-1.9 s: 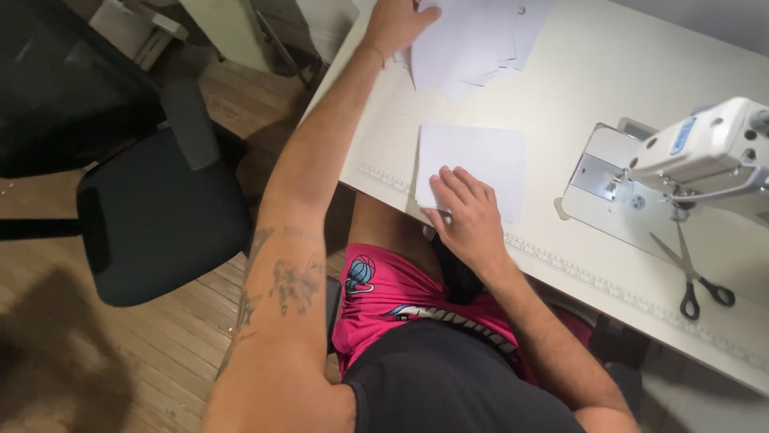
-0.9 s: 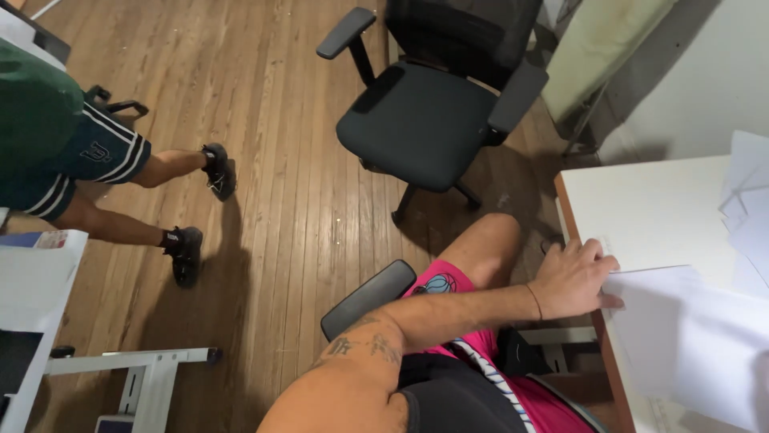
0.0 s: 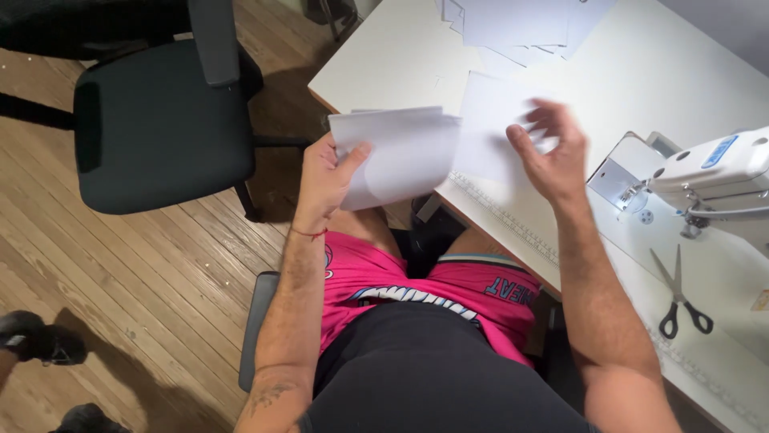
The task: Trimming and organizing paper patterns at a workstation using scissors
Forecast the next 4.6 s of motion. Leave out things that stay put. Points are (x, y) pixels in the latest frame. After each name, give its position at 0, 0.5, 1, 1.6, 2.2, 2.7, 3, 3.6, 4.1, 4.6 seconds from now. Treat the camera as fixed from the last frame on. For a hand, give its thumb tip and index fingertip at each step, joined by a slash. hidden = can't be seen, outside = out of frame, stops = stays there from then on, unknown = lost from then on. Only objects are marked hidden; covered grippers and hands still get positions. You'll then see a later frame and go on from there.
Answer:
small bunch of white pattern pieces: (394, 156) (438, 154) (518, 133) (559, 209) (588, 238) (491, 126) (491, 126) hidden hidden hidden
white pattern piece: hidden hidden hidden hidden hidden outside outside (474, 138) (479, 148) hidden
white pattern piece: hidden hidden hidden hidden hidden hidden hidden outside (488, 2) (494, 161)
left hand: (373, 138)/(368, 132) (418, 132)/(411, 124) (466, 117)/(454, 121) (495, 110)/(471, 90) (473, 103)/(451, 86) (478, 109)/(449, 65) (481, 44)/(487, 2) (493, 194)/(490, 178) (446, 29)/(423, 29) (538, 142)/(529, 140)
right hand: (514, 123)/(523, 105) (477, 120)/(470, 131) (573, 108)/(565, 117) (602, 179)/(602, 189) (630, 222)/(631, 251) (522, 157)/(557, 129) (483, 191)/(497, 167) (481, 211)/(494, 202) (467, 222)/(488, 191) (496, 175)/(507, 162)

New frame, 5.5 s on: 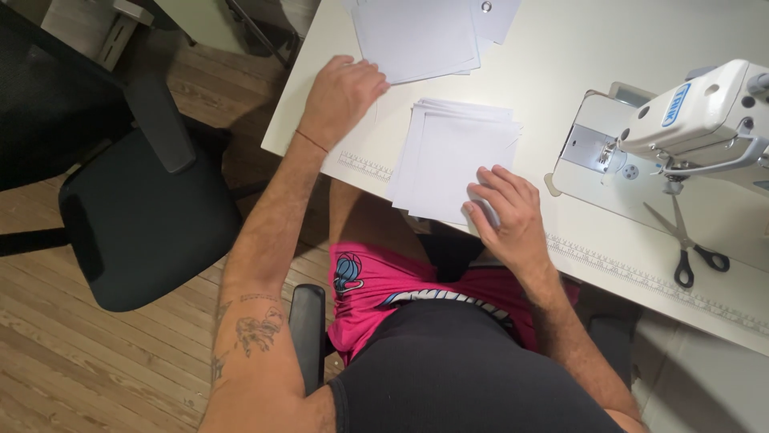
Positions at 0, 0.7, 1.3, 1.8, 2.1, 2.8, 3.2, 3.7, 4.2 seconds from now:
white pattern piece: (417, 36) (462, 181) (470, 166) (480, 176) (480, 176) hidden hidden hidden hidden
white pattern piece: hidden hidden (394, 62) (338, 152) (413, 202) (460, 169) (460, 169) hidden hidden
white pattern piece: hidden hidden hidden (434, 72) (434, 72) (382, 78) (331, 129) (474, 162) (469, 168)
left hand: (387, 88)/(380, 79) (480, 87)/(488, 81) (383, 121)/(371, 114) (326, 173)/(335, 155) (451, 148)/(460, 131) (387, 151)/(380, 110) (300, 168)/(296, 153) (453, 221)/(425, 210) (445, 152)/(404, 115)
right hand: (467, 205)/(472, 189) (487, 160)/(488, 153) (479, 163)/(524, 125) (492, 185)/(497, 170) (510, 200)/(512, 169) (475, 205)/(490, 179) (492, 198)/(497, 184) (502, 162)/(513, 150) (498, 176)/(533, 150)

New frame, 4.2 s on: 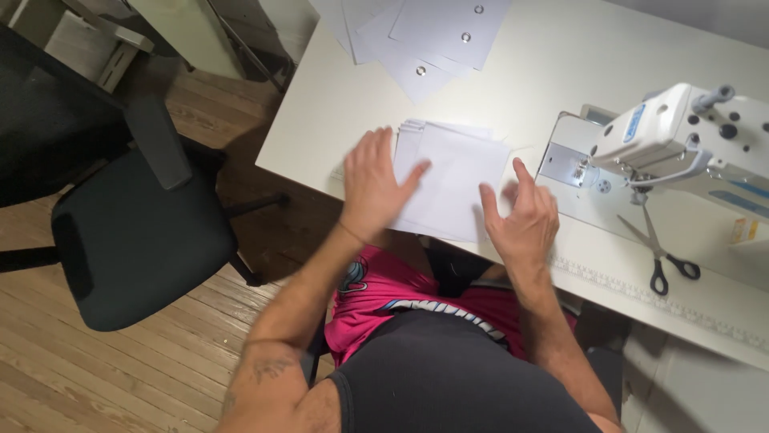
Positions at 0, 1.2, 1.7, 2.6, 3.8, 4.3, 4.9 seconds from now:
stack of white pattern pieces: (447, 180) (393, 198) (400, 188) (420, 121) (416, 142) (381, 150) (381, 150)
white pattern piece: (451, 183) (403, 199) (413, 187) hidden (420, 139) (389, 167) (424, 194)
left hand: (427, 168)/(390, 134) (387, 215)/(381, 208) (383, 222)/(384, 206) (383, 124)/(376, 97) (391, 149)/(360, 120) (399, 132)/(389, 105) (425, 144)/(430, 140)
right hand: (478, 190)/(510, 165) (453, 217)/(484, 176) (427, 189)/(423, 165) (428, 137)/(438, 99) (449, 193)/(458, 182) unknown

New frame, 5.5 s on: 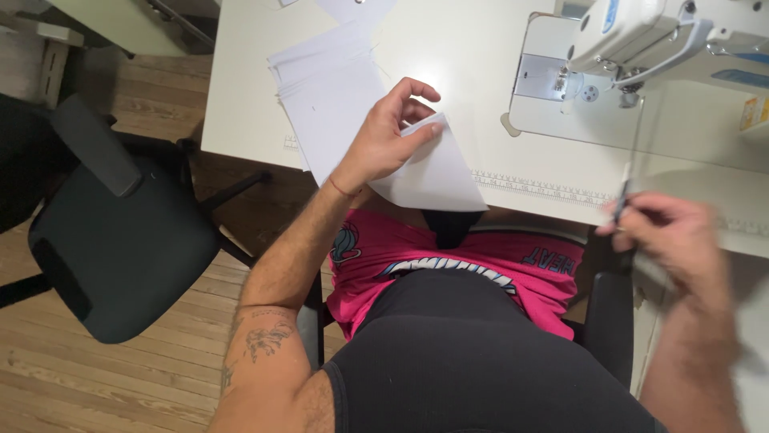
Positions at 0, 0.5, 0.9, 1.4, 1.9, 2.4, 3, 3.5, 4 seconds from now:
black-handled scissors: (627, 186) (495, 196) (487, 195) (486, 204) (484, 196) (478, 194) (564, 170) (538, 165) (564, 154)
white pattern piece: (430, 168) (432, 161) (439, 175) (430, 199) (445, 198) (445, 200) (443, 184) (457, 204) (472, 192)
left hand: (439, 125)/(433, 104) (460, 128)/(456, 109) (469, 137)/(457, 121) (481, 153)/(469, 138) (477, 170)/(462, 160) (473, 169)/(459, 161) (454, 163)/(445, 151) (498, 155)/(479, 135) (482, 143)/(480, 137)
right hand: (614, 218)/(614, 209) (497, 223)/(483, 247) (484, 228)/(464, 240) (477, 247)/(450, 239) (470, 233)/(450, 227) (462, 232)/(450, 229) (521, 207)/(519, 196) (483, 205)/(520, 165) (501, 187)/(537, 157)

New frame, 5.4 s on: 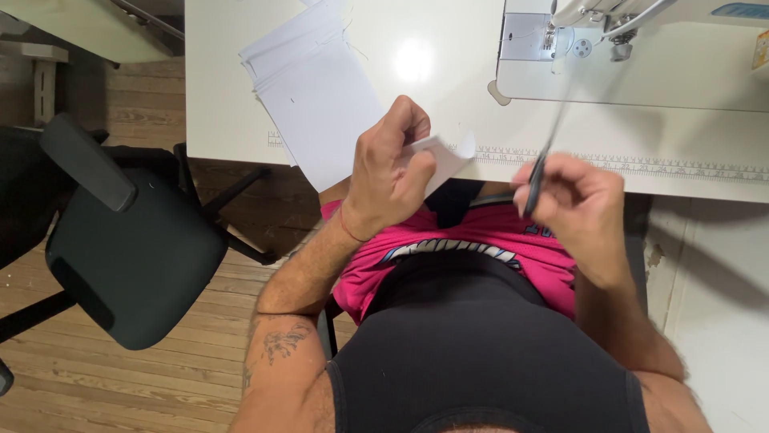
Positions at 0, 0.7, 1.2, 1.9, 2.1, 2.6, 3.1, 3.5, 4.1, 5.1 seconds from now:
black-handled scissors: (544, 154) (489, 184) (489, 190) (495, 180) (487, 179) (487, 173) (522, 185) (518, 189) (522, 184) (545, 153)
white pattern piece: (435, 162) (464, 154) (460, 155) (462, 156) (461, 156) (463, 153) (448, 143) (454, 146) (461, 149) (454, 98)
left hand: (428, 151)/(424, 142) (458, 143)/(462, 135) (457, 145)/(461, 139) (465, 145)/(465, 133) (466, 145)/(466, 136) (468, 145)/(469, 136) (455, 139)/(459, 130) (451, 152)/(457, 146) (455, 154)/(462, 150) (500, 52)/(498, 13)
right hand: (511, 194)/(522, 178) (487, 230)/(505, 222) (491, 223)/(502, 226) (475, 214)/(495, 195) (472, 210)/(492, 199) (475, 199)/(493, 204) (522, 226)/(536, 216) (532, 224)/(541, 216) (532, 211)/(542, 205) (537, 182)/(543, 177)

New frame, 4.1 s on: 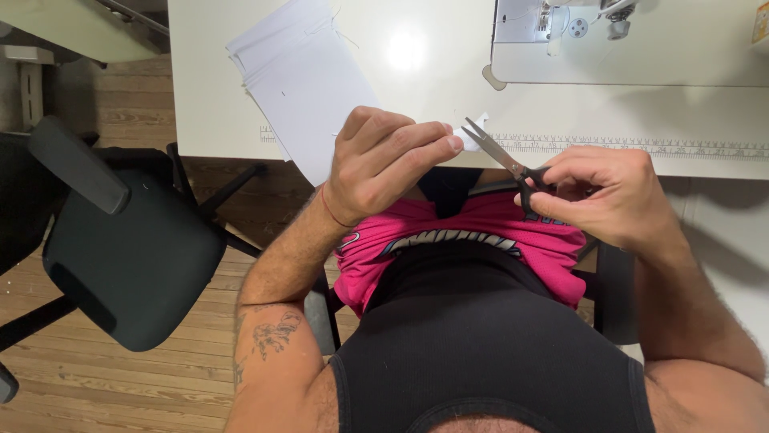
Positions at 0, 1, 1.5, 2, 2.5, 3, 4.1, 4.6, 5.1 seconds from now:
black-handled scissors: (518, 171) (540, 138) (571, 115) (544, 117) (414, 189) (416, 179) (549, 129) (514, 134) (437, 147)
white pattern piece: hidden hidden hidden hidden (287, 99) (287, 99) (287, 99) (322, 107) (324, 133)
white pattern piece: (305, 100) (305, 100) (312, 113) (297, 127) (316, 176) (351, 197) (400, 133) (443, 61) (443, 61)
white pattern piece: (454, 137) (447, 85) (445, 64) (445, 64) (445, 64) (445, 64) (445, 64) hidden hidden
left hand: (448, 143)/(455, 138) (492, 36)/outside (306, 88)/(279, 58) (267, 91)/(270, 66) (322, 125)/(324, 124) (362, 140)/(366, 148) (427, 62)/(421, 74) (328, 63)/(303, 41) (314, 69)/(316, 65)
right hand: (529, 198)/(539, 191) (533, 168)/(539, 163) (582, 140)/(591, 121) (533, 161)/(528, 152) (429, 219)/(424, 236) (412, 218)/(410, 214) (525, 168)/(511, 165) (488, 178)/(488, 174) (430, 187)/(434, 186)

